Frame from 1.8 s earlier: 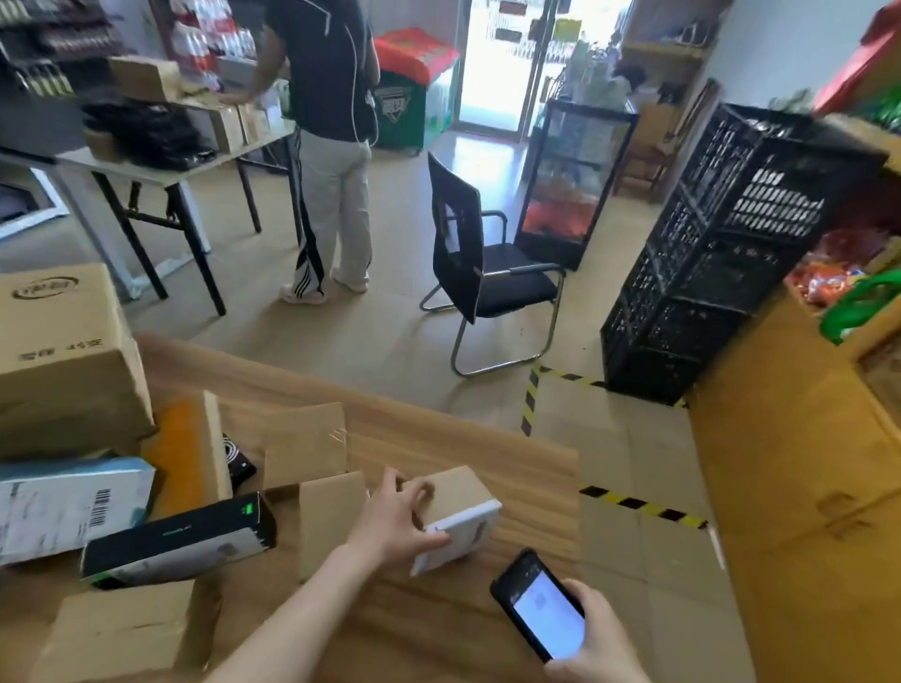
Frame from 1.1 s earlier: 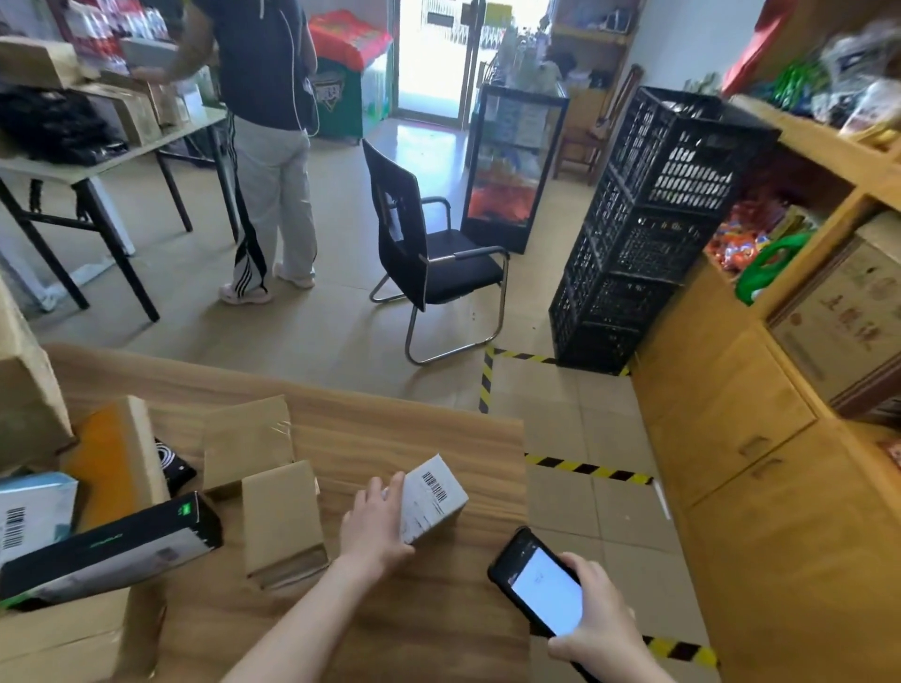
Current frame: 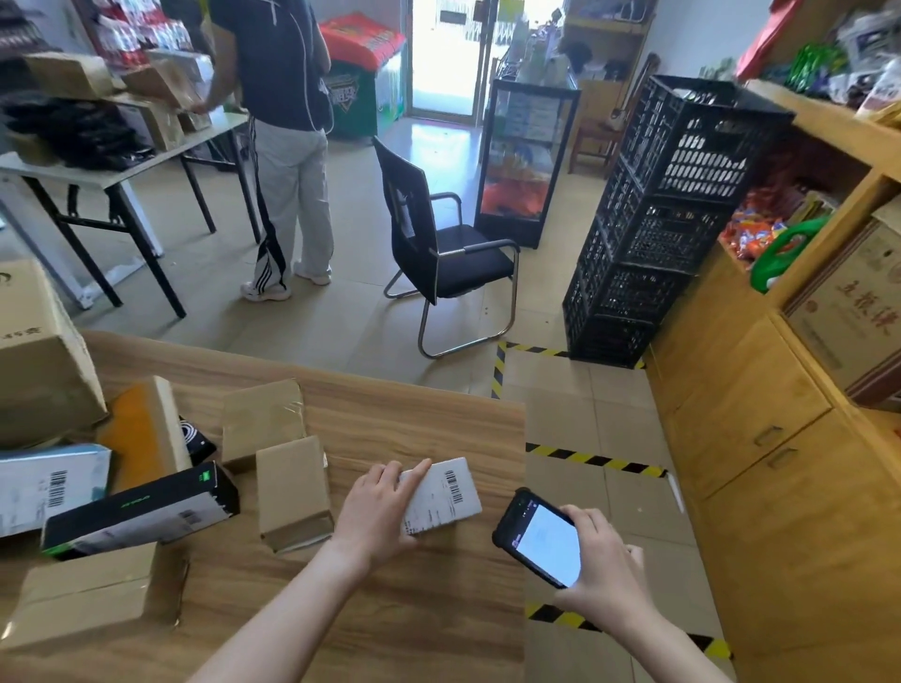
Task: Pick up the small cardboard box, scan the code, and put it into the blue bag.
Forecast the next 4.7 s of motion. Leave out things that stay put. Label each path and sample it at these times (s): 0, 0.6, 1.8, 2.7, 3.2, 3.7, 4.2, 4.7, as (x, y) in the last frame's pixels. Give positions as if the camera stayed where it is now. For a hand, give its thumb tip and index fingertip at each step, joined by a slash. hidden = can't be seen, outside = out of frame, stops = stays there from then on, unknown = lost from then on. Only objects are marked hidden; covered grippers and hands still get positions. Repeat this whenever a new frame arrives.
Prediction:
black handheld scanner: (542, 541) (406, 567) hidden outside outside hidden hidden outside
small cardboard box with white label: (439, 496) (247, 629) hidden outside outside outside hidden hidden
left hand: (415, 533)/(425, 454) outside/(211, 649) unknown
right hand: (545, 587)/(559, 500) (429, 614)/(409, 525) unknown

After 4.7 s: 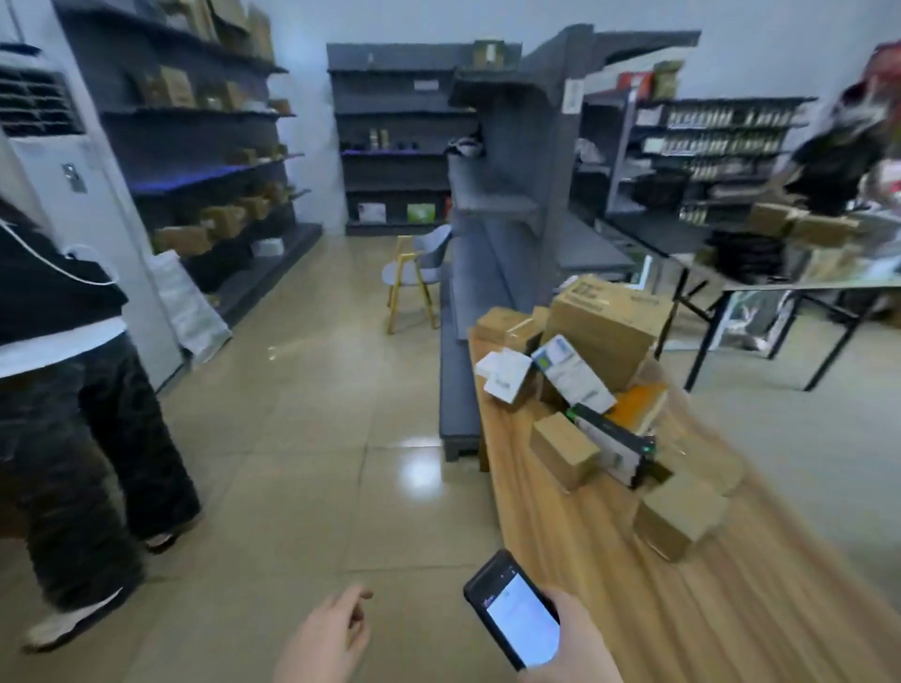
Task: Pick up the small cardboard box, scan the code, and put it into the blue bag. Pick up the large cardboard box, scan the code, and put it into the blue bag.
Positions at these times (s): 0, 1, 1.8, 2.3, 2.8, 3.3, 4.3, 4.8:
black handheld scanner: outside (764, 604) (769, 628) (774, 636) (846, 644) (827, 651) (486, 638) outside
small cardboard box with white label: (679, 515) (701, 474) (715, 494) (718, 508) (721, 512) (712, 507) outside hidden
left hand: (368, 628)/(378, 591) (719, 542)/(709, 498) (717, 564)/(714, 511) (688, 559)/(693, 507) (668, 535)/(716, 508) (668, 536)/(711, 503) outside unknown

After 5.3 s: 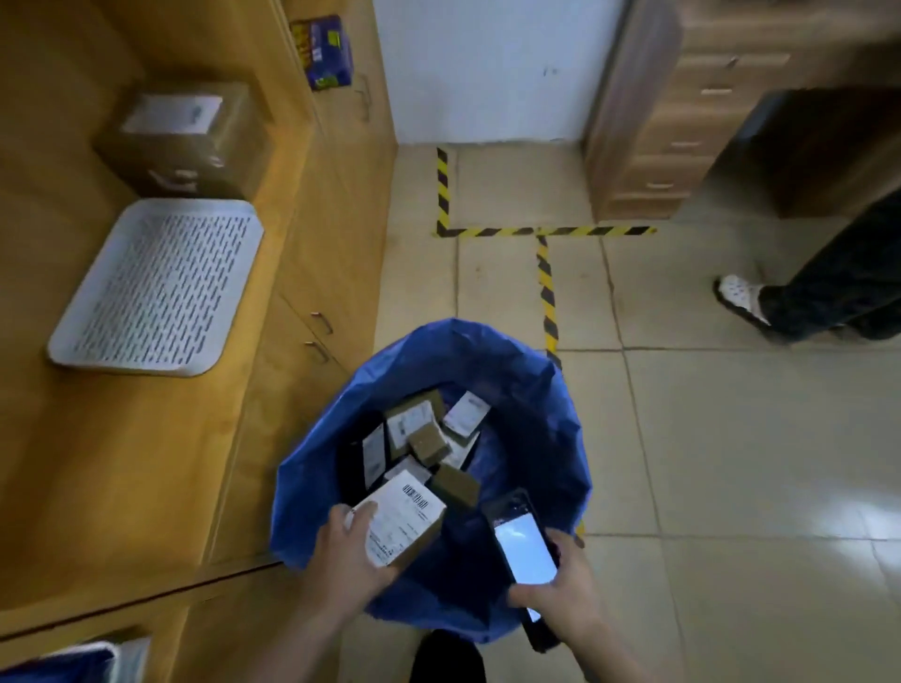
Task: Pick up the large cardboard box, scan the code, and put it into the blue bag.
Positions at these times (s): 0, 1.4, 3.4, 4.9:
black handheld scanner: (522, 548) (508, 483) hidden hidden
small cardboard box with white label: (398, 520) (444, 476) hidden hidden
left hand: (408, 554)/(373, 498) (483, 479)/(468, 448) unknown
right hand: (508, 601)/(530, 540) (486, 491)/(510, 485) unknown

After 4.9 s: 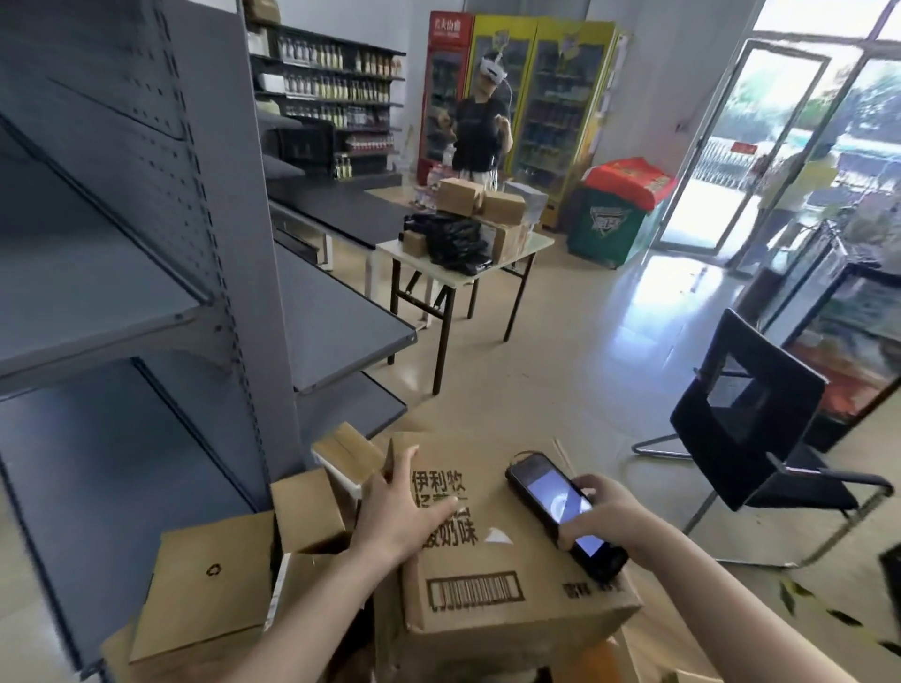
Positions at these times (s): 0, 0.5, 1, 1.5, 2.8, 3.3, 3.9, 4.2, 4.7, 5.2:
black handheld scanner: (562, 510) (757, 535) outside hidden hidden hidden outside outside outside hidden
large printed cardboard box: (500, 549) (678, 550) outside hidden outside outside outside outside outside hidden
left hand: (459, 496)/(413, 442) (624, 512)/(572, 405) outside outside outside outside outside outside outside outside
right hand: (562, 545)/(569, 487) (745, 581)/(771, 501) outside unknown

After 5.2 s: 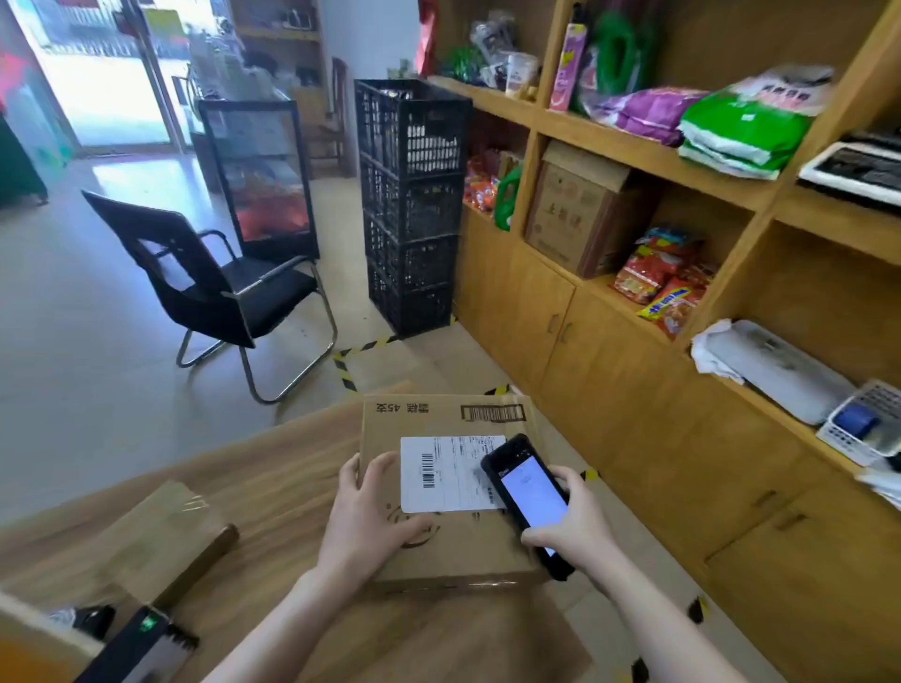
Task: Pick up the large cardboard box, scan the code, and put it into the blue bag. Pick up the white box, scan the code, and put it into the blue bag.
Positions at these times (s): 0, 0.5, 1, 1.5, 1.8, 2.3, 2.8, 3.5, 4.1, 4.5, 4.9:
black handheld scanner: (531, 499) outside outside outside outside outside outside outside outside hidden hidden
large printed cardboard box: (450, 489) outside outside outside outside outside outside outside outside hidden hidden
left hand: (431, 524)/(399, 454) (856, 643)/(809, 534) outside outside outside outside outside outside outside unknown
right hand: (521, 536)/(542, 471) outside outside outside outside outside outside outside unknown

